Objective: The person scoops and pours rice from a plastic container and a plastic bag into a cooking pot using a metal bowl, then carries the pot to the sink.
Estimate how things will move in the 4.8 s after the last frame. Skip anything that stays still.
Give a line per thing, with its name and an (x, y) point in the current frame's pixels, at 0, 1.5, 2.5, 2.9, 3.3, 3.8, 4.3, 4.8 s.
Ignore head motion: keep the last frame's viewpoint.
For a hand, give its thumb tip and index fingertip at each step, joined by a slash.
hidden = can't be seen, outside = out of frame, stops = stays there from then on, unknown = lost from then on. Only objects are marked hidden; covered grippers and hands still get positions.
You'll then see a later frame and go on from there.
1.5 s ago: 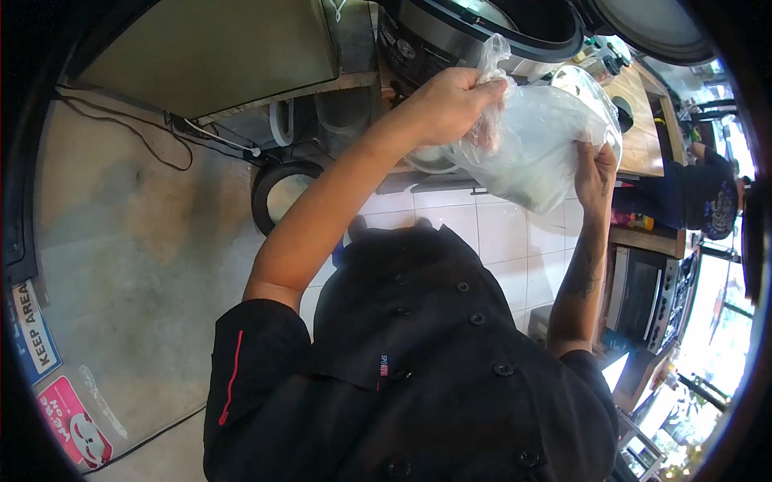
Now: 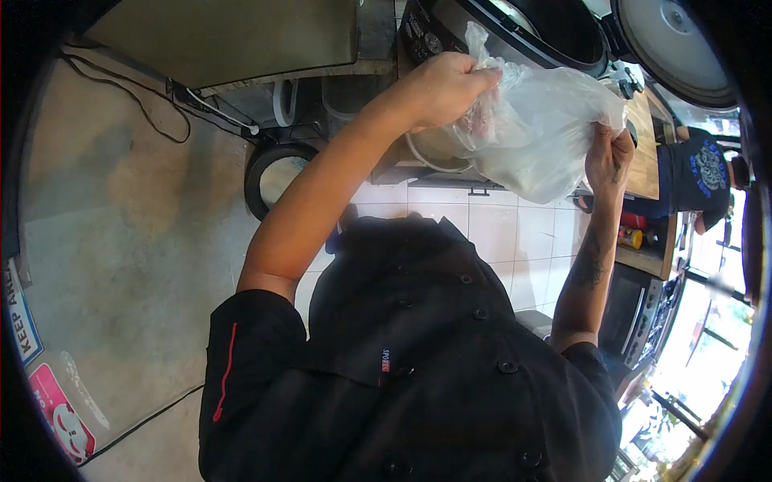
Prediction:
clear plastic bag: (543, 128) (513, 118) (522, 127) (521, 120) (524, 117) (501, 66) (457, 83) (430, 85)
left hand: (497, 77)/(488, 94) (533, 164)/(505, 128) (529, 148)/(524, 126) (540, 152)/(525, 114) (546, 151)/(529, 112) (480, 72)/(458, 60) (439, 50)/(425, 30) (449, 121)/(443, 96)
right hand: (600, 116)/(590, 107) (592, 102)/(584, 89) (504, 162)/(516, 141) (514, 146)/(522, 124) (519, 144)/(526, 122) (521, 108)/(522, 87) (481, 88)/(476, 70) (443, 100)/(440, 74)

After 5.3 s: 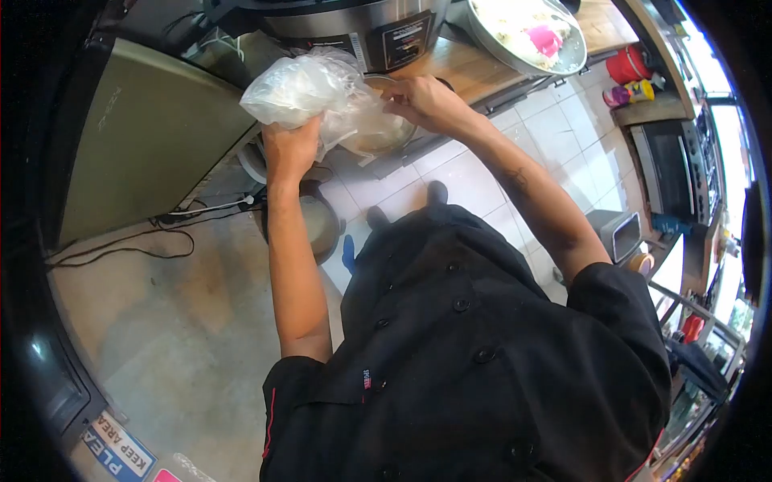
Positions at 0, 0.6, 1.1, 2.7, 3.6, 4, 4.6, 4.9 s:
clear plastic bag: (316, 96) (306, 95) (322, 82) (593, 214) (620, 243) stops
small metal bowl: (378, 120) (378, 120) (378, 120) (378, 120) (378, 120) (378, 120) (376, 116) (339, 156)
left hand: (323, 114)/(307, 103) (316, 105)/(293, 94) (328, 115)/(300, 89) (647, 227)/(650, 225) (496, 236)/(484, 243) (399, 140)/(377, 155) (374, 142)/(367, 133) (345, 193)/(341, 176)
right hand: (391, 110)/(389, 99) (381, 89)/(380, 81) (395, 83)/(392, 78) (641, 220)/(641, 210) (619, 241)/(616, 239) (550, 268)/(547, 258) (480, 217)/(478, 214) (433, 200)/(432, 197)

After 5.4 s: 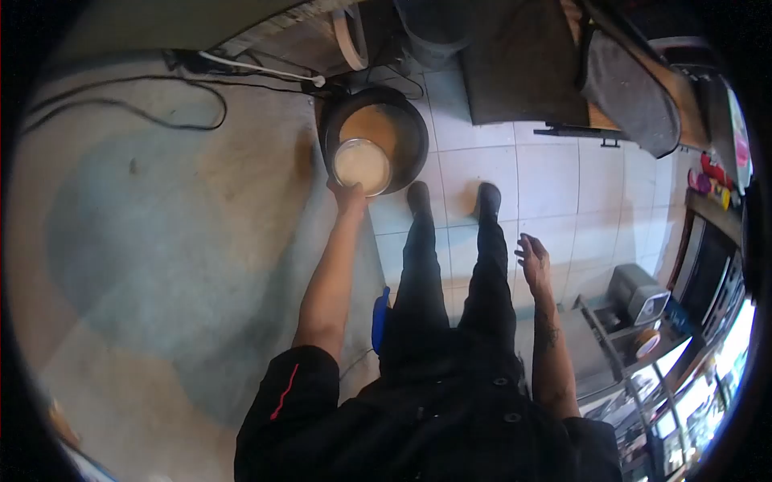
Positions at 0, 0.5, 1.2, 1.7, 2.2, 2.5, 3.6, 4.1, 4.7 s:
small metal bowl: (362, 167) (348, 133) (389, 152) (510, 244) (660, 338) (699, 304) hidden hidden hidden
large black cooking pot: (375, 139) (375, 139) (396, 155) (528, 254) (641, 336) (678, 313) hidden hidden hidden
left hand: (360, 184)/(341, 170) (343, 154)/(335, 129) (378, 171)/(378, 145) (500, 236)/(496, 235) (668, 326)/(660, 321) (707, 293)/(700, 289) unknown
right hand: (525, 237)/(522, 234) (451, 200)/(456, 195) (434, 185)/(436, 176) (555, 310)/(549, 306) (631, 378)/(628, 379) (668, 358)/(665, 355) unknown

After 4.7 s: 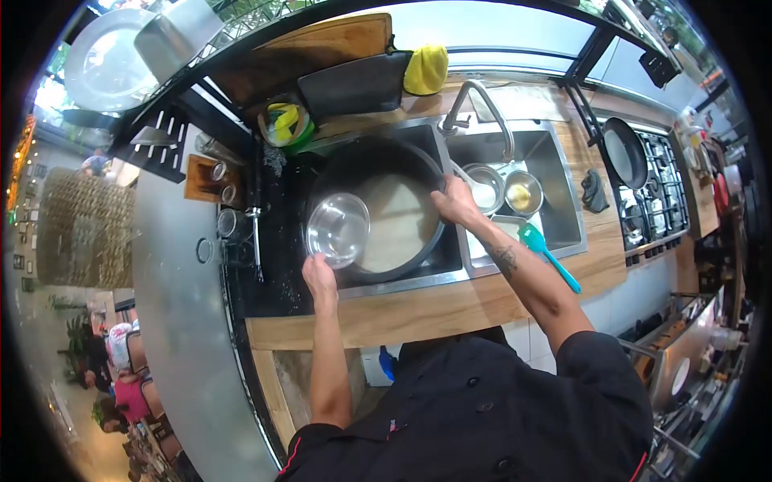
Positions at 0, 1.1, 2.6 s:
small metal bowl: (338, 230) (276, 315) hidden
curved metal faucet: (475, 92) (419, 99) (439, 89)
left hand: (319, 254)/(326, 254) (290, 337)/(297, 333) (443, 146)/(434, 124)
right hand: (436, 192)/(441, 185) (416, 87)/(428, 89) (438, 168)/(440, 153)

